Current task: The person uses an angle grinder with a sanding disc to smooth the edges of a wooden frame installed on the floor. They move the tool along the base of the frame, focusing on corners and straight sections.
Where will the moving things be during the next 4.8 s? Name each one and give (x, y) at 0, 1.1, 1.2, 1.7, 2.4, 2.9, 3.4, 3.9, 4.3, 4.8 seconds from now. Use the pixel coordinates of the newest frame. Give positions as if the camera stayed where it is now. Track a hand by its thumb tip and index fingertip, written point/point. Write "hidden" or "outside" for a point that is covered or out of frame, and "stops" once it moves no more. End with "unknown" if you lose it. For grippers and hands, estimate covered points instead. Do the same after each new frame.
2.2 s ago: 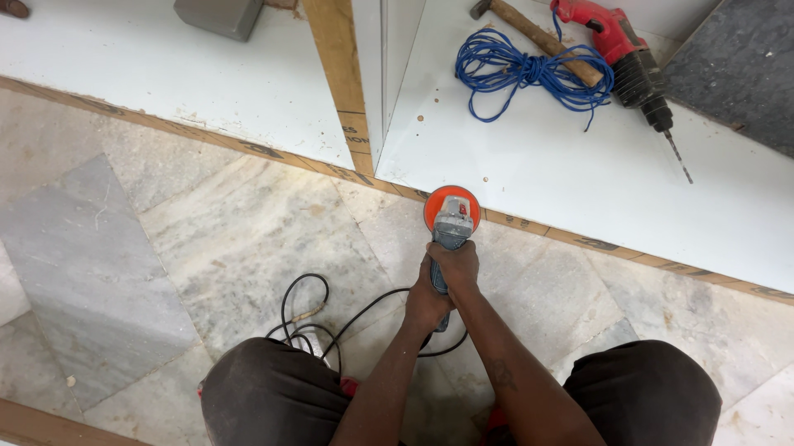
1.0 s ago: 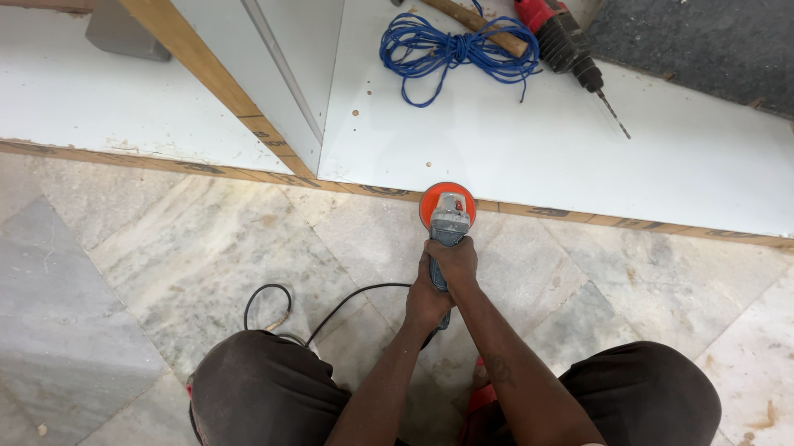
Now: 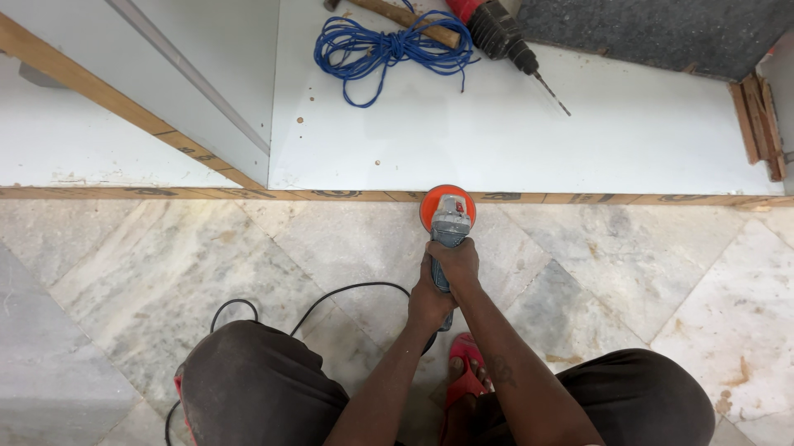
angle grinder with orange sanding disc: (449, 237) (470, 240) (443, 235) (366, 222) (376, 222) (403, 230) (430, 237) (449, 238) (486, 243) (472, 241)
left hand: (469, 296)/(425, 249) (488, 303)/(443, 255) (466, 297)/(421, 252) (399, 274)/(354, 240) (406, 273)/(361, 240) (431, 283)/(386, 246) (455, 293)/(409, 252) (476, 297)/(427, 252) (506, 306)/(459, 255) (492, 301)/(445, 253)
right hand: (429, 244)/(446, 248) (449, 250)/(462, 252) (422, 246)/(445, 246) (348, 236)/(376, 231) (357, 234)/(380, 232) (384, 240)/(407, 240) (409, 247)/(433, 248) (430, 247)/(452, 248) (466, 251)/(483, 254) (451, 251)/(466, 252)

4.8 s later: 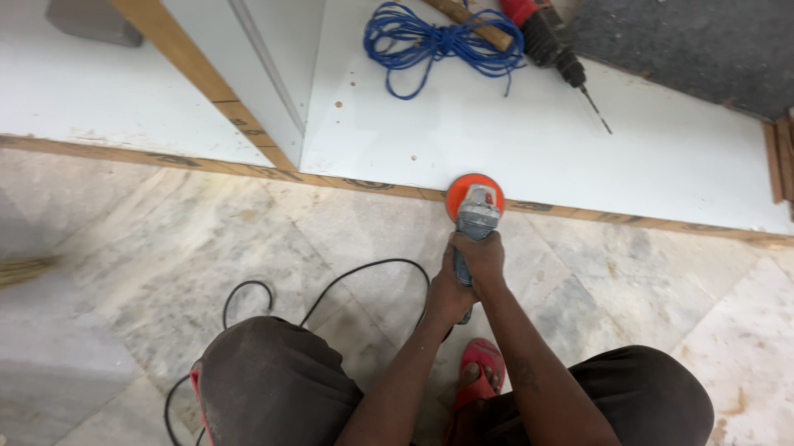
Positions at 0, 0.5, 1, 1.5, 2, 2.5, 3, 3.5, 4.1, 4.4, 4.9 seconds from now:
angle grinder with orange sanding disc: (475, 228) (395, 222) (410, 225) (429, 228) (459, 231) (503, 240) (416, 227) (389, 226) (409, 225) (393, 220) (418, 231)
left hand: (489, 289)/(446, 238) (426, 278)/(378, 239) (437, 282)/(391, 239) (453, 287)/(407, 242) (481, 291)/(435, 242) (510, 301)/(472, 244) (441, 286)/(394, 241) (416, 283)/(369, 240) (430, 285)/(386, 239) (419, 275)/(374, 234) (438, 289)/(395, 245)
right hand: (453, 236)/(467, 239) (376, 234)/(403, 233) (391, 235)/(415, 236) (409, 238)/(428, 239) (439, 239)/(458, 242) (480, 244)/(490, 250) (396, 235)/(418, 236) (370, 236)/(395, 236) (387, 235)/(405, 237) (373, 230)/(398, 230) (397, 240)/(412, 244)

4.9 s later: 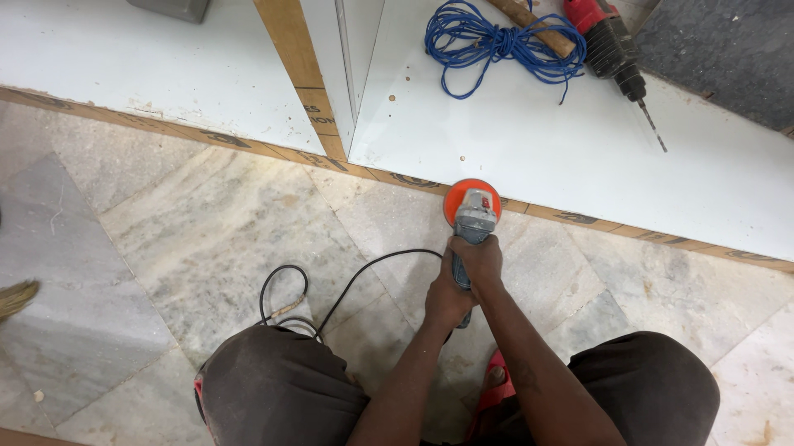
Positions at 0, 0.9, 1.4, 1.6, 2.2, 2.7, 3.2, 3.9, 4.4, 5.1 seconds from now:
angle grinder with orange sanding disc: (473, 232) (403, 219) (409, 223) (414, 224) (426, 227) (457, 225) (494, 221) (503, 226) (502, 230) (439, 204)
left hand: (489, 293)/(446, 242) (432, 276)/(386, 235) (437, 282)/(392, 237) (441, 284)/(395, 239) (450, 288)/(405, 241) (462, 297)/(430, 236) (377, 163)/(381, 180) (389, 165)/(389, 169) (390, 171)/(390, 175) (418, 245)/(426, 249)
right hand: (452, 239)/(463, 244) (383, 229)/(406, 230) (388, 234)/(413, 234) (393, 235)/(419, 236) (405, 237)/(422, 240) (434, 232)/(441, 231) (469, 225)/(481, 218) (479, 232)/(489, 227) (477, 237)/(486, 231) (416, 209)/(423, 212)

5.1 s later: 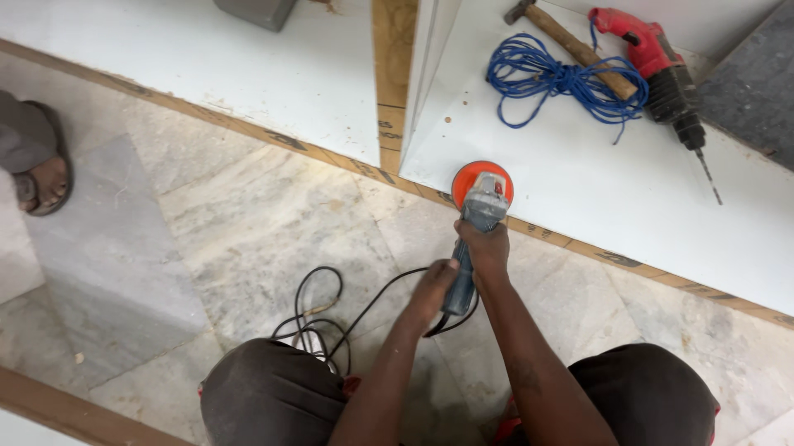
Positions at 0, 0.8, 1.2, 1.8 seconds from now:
angle grinder with orange sanding disc: (479, 223) (524, 237) (516, 241) (465, 230)
left hand: (452, 260)/(455, 265) (427, 185)/(432, 175) (416, 192)/(418, 190) (432, 256)/(439, 269)
right hand: (459, 224)/(465, 228) (498, 240)/(504, 240) (492, 244)/(497, 244) (442, 232)/(446, 236)

